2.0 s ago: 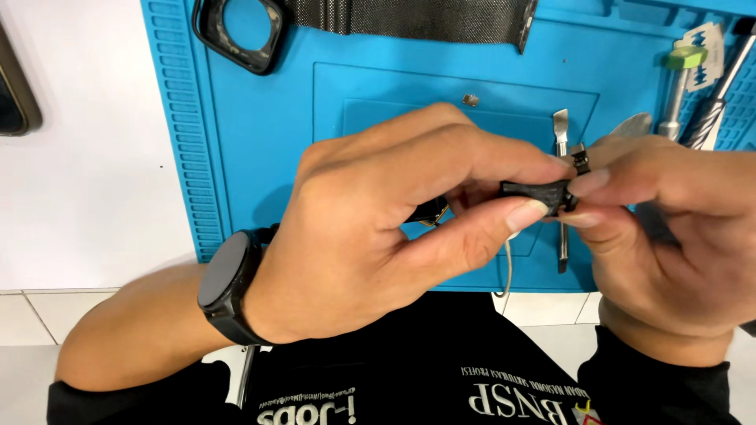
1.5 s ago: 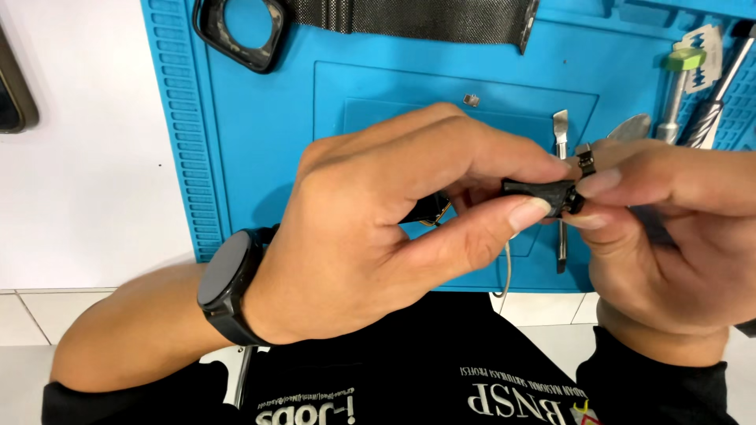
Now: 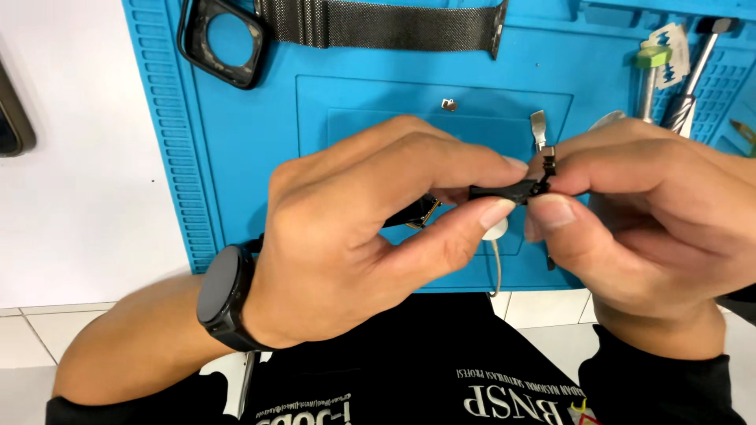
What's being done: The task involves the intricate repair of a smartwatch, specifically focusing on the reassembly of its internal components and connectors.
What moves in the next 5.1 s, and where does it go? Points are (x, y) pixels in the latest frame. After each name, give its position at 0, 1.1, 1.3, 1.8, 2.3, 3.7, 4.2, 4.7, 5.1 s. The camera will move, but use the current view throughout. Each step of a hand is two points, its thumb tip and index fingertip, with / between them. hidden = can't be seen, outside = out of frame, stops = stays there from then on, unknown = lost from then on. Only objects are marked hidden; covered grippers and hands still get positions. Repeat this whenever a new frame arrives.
small black watch battery with flex cable: (506, 191) (503, 183) (502, 181) (501, 178) (504, 182) (513, 187) (521, 185) (505, 189) (514, 221)
left hand: (499, 200)/(506, 176) (499, 197)/(506, 163) (498, 193)/(500, 161) (494, 193)/(495, 154) (490, 194)/(498, 161) (505, 202)/(501, 158) (511, 201)/(500, 164) (486, 218)/(460, 199) (496, 249)/(469, 228)
right hand: (538, 187)/(553, 186) (545, 189)/(542, 179) (559, 180)/(545, 177) (543, 193)/(574, 169) (551, 188)/(571, 163) (561, 186)/(556, 178) (561, 190)/(555, 168) (701, 270)/(683, 251) (667, 197)/(687, 185)

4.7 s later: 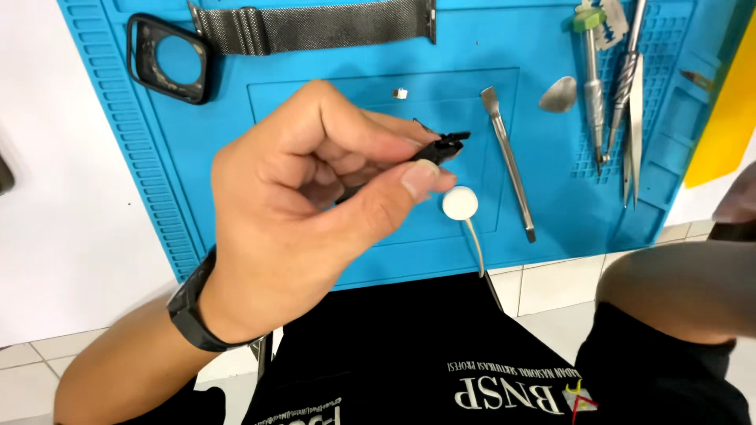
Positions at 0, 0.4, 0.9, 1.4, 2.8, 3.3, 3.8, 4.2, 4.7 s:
small black watch battery with flex cable: (437, 150) (442, 176) (452, 193) (422, 187) (402, 160) (401, 160) (406, 164) (405, 161) (396, 154)
pointed steel tweezers: (634, 133) (634, 133) (637, 129) (688, 222) (587, 208) (557, 223) (568, 225) (557, 238) (625, 103)
left hand: (426, 181)/(397, 165) (433, 206)/(403, 188) (440, 221)/(422, 192) (408, 220)/(378, 207) (390, 193)/(361, 179) (390, 198)/(363, 175) (397, 197)/(367, 178) (399, 191)/(363, 177) (390, 182)/(366, 160)
right hand: (692, 222)/(672, 205) (628, 148)/(645, 133) (630, 171)/(658, 104) (698, 221)/(703, 189) (645, 267)/(649, 211) (556, 211)/(586, 205) (548, 216)/(563, 217) (550, 251)/(552, 227) (660, 190)/(648, 123)

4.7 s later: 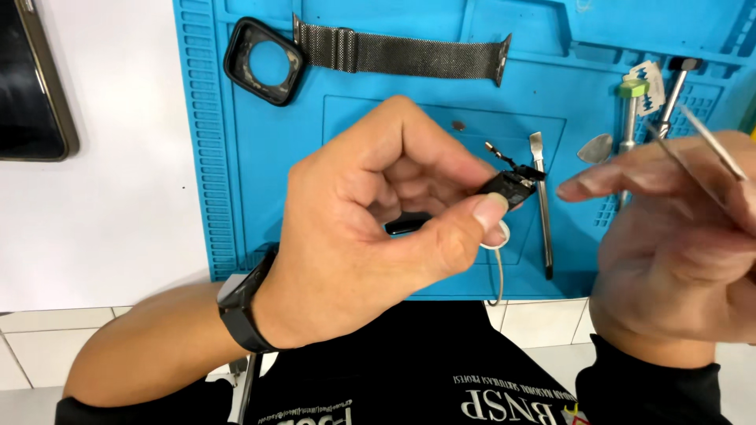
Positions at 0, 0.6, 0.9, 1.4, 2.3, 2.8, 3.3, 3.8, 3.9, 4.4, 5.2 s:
small black watch battery with flex cable: (508, 188) (519, 195) (503, 175) (506, 180) (510, 185) (513, 193) (510, 199) (514, 202) (513, 202) (521, 203) (544, 209)
pointed steel tweezers: (723, 177) (693, 247) (697, 227) (643, 251) (650, 179) (651, 174) (635, 181) (629, 182) (628, 180) (630, 173) (665, 183)
left hand: (499, 211)/(474, 188) (510, 220)/(493, 188) (495, 198)/(482, 165) (501, 208)/(485, 170) (501, 206)/(482, 181) (506, 215)/(494, 189) (507, 214)/(495, 196) (510, 215)/(498, 199) (509, 216)/(500, 198) (514, 225)/(499, 197) (541, 238)/(516, 209)
right hand: (720, 251)/(724, 194) (617, 225)/(632, 217) (724, 291)/(666, 212) (632, 301)/(631, 249) (717, 176)/(664, 156) (562, 187)/(611, 173) (542, 190)/(597, 181) (543, 197)/(604, 179) (544, 194)/(605, 180) (557, 192)/(615, 149) (571, 199)/(616, 166)

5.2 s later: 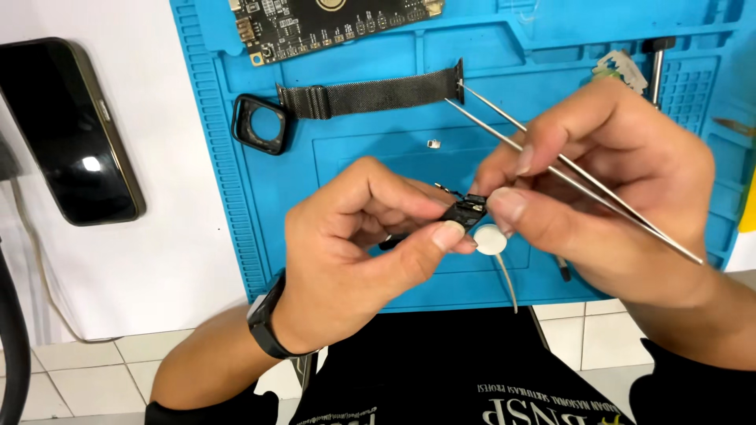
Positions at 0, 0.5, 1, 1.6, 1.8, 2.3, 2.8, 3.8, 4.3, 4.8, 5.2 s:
small black watch battery with flex cable: (464, 214) (464, 211) (467, 215) (465, 215) (464, 212) (466, 218) (467, 223) (469, 229) (469, 227) (476, 231) (471, 221)
pointed steel tweezers: (576, 175) (558, 193) (556, 201) (558, 187) (567, 178) (569, 171) (576, 167) (577, 178) (568, 204) (567, 211) (566, 196)
left hand: (453, 239)/(433, 217) (459, 236)/(438, 215) (464, 240)/(443, 220) (462, 243)/(443, 219) (456, 238)/(437, 217) (458, 241)/(430, 225) (454, 241)/(433, 225) (451, 240)/(431, 229) (461, 249)/(441, 229) (469, 256)/(447, 231) (460, 241)/(440, 226)
right hand: (498, 201)/(531, 165) (483, 207)/(531, 181) (485, 210)/(531, 190) (487, 205)/(528, 175) (494, 205)/(523, 163) (492, 201)/(521, 164) (499, 199)/(520, 166) (501, 213)/(525, 172) (504, 239)/(525, 207) (499, 230)/(538, 213) (494, 212)/(541, 182)

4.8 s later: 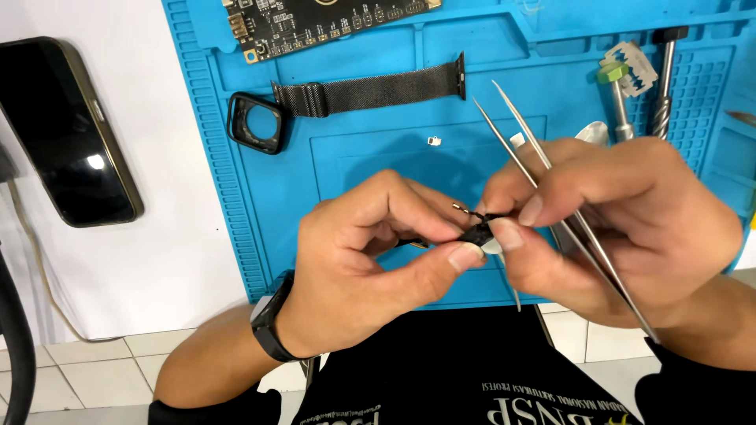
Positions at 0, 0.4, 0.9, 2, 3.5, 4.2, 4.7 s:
small black watch battery with flex cable: (476, 235) (472, 225) (471, 224) (474, 224) (436, 235) (436, 251) (426, 226)
pointed steel tweezers: (571, 215) (569, 199) (584, 186) (587, 182) (543, 186) (520, 207) (545, 181)
left hand: (468, 261)/(445, 235) (459, 247)/(438, 231) (453, 244)/(430, 232) (455, 250)/(433, 222) (439, 211)/(440, 201) (437, 222)/(453, 207) (414, 201)/(424, 181)
right hand: (500, 233)/(540, 217) (495, 215)/(543, 185) (508, 213)/(549, 171) (509, 208)/(548, 170) (467, 239)/(522, 180) (456, 246)/(495, 203) (489, 205)/(531, 169)

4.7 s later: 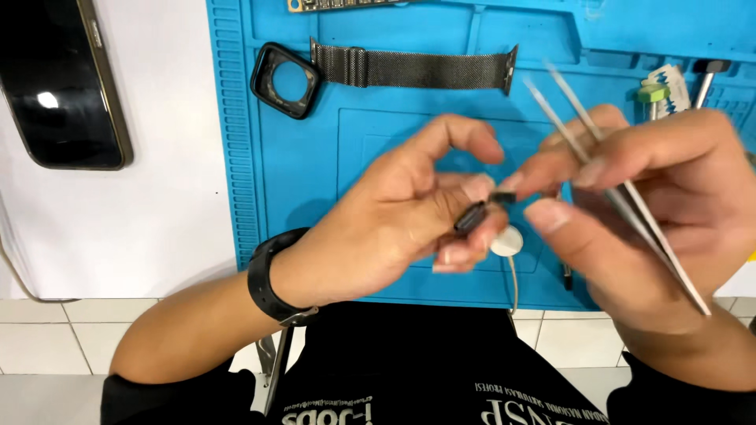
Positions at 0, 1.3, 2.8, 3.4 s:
small black watch battery with flex cable: (471, 218) (422, 186) (416, 192) (416, 192)
pointed steel tweezers: (620, 189) outside outside outside
left hand: (484, 190)/(492, 170) (404, 167)/(406, 150) (342, 293)/(342, 282) (357, 286)/(350, 273)
right hand: (546, 205)/(606, 174) outside outside (483, 287)/(508, 251)

